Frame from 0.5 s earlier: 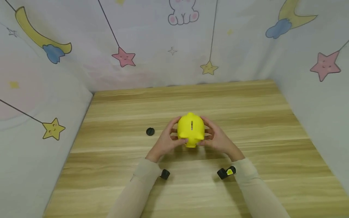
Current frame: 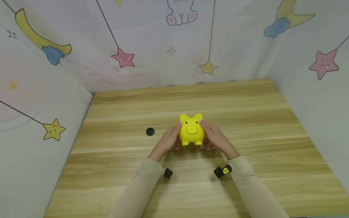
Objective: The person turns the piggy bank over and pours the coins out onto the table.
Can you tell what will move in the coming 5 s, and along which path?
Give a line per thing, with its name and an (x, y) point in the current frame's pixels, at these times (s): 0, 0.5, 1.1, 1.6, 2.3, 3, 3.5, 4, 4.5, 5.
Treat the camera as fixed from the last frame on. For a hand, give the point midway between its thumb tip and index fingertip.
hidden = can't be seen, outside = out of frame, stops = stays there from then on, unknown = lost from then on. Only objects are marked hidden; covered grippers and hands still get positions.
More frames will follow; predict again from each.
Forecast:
yellow piggy bank: (191, 130) (190, 129) (189, 127) (189, 125) (189, 123) (188, 117) (188, 117) (188, 119) (188, 122) (188, 124)
left hand: (180, 128) (181, 126) (180, 127) (179, 126) (180, 119) (178, 113) stops
right hand: (196, 128) (194, 128) (193, 128) (193, 127) (192, 119) (193, 112) (193, 114) (192, 115) stops

